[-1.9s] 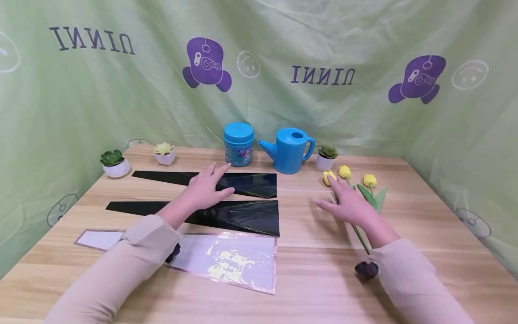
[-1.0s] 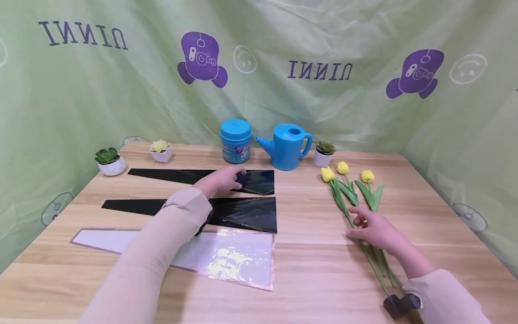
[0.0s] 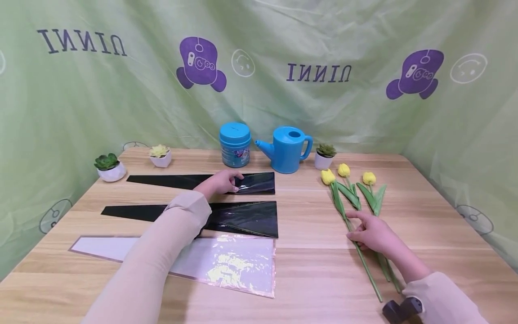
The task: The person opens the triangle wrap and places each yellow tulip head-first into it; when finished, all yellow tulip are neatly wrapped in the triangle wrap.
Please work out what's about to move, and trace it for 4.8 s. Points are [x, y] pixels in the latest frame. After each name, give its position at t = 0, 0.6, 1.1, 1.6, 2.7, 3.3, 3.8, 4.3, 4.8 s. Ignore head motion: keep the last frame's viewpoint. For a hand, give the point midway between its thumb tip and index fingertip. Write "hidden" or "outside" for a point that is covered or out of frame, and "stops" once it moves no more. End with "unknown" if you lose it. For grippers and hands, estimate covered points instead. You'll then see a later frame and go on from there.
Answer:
yellow tulip: [343, 212] [344, 214] [347, 214] [354, 191] [353, 171] [348, 177] [333, 176] [323, 176] [341, 176]
right hand: [348, 227] [351, 226] [355, 216] [356, 193] [339, 175] [329, 176] [314, 175] [305, 176] [319, 174]

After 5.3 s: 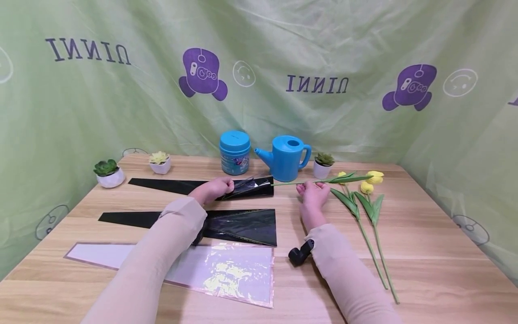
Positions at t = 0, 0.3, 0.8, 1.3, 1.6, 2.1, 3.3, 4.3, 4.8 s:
yellow tulip: [333, 181] [317, 183] [303, 186] [293, 192] [291, 189] [288, 190] [288, 188] [285, 188] [274, 187]
right hand: [311, 183] [299, 187] [281, 190] [268, 195] [270, 193] [287, 183] [304, 183] [299, 187] [290, 186]

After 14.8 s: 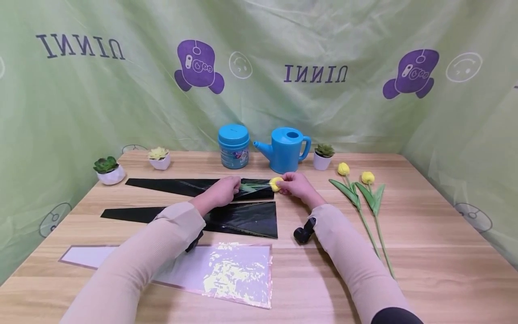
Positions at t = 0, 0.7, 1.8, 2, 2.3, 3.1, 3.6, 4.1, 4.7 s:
yellow tulip: [244, 187] [242, 187] [244, 186] [244, 186] [244, 185] [222, 182] stops
left hand: [237, 191] [234, 187] [239, 187] [239, 187] [238, 186] [241, 184] [242, 184] [248, 201] [250, 224]
right hand: [278, 184] [275, 183] [269, 186] [270, 187] [269, 186] [286, 181] [331, 187] [366, 208] [368, 223]

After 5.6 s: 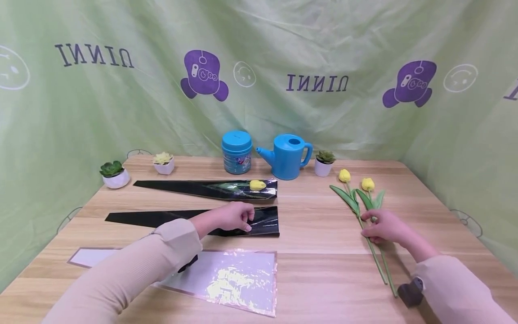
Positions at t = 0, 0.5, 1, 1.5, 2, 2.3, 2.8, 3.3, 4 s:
yellow tulip: [359, 214] [359, 215] [361, 210] [365, 200] [358, 188] [353, 185] [341, 188] [321, 195] [307, 203]
right hand: [363, 229] [365, 230] [368, 227] [369, 214] [355, 202] [345, 198] [329, 197] [306, 202] [289, 210]

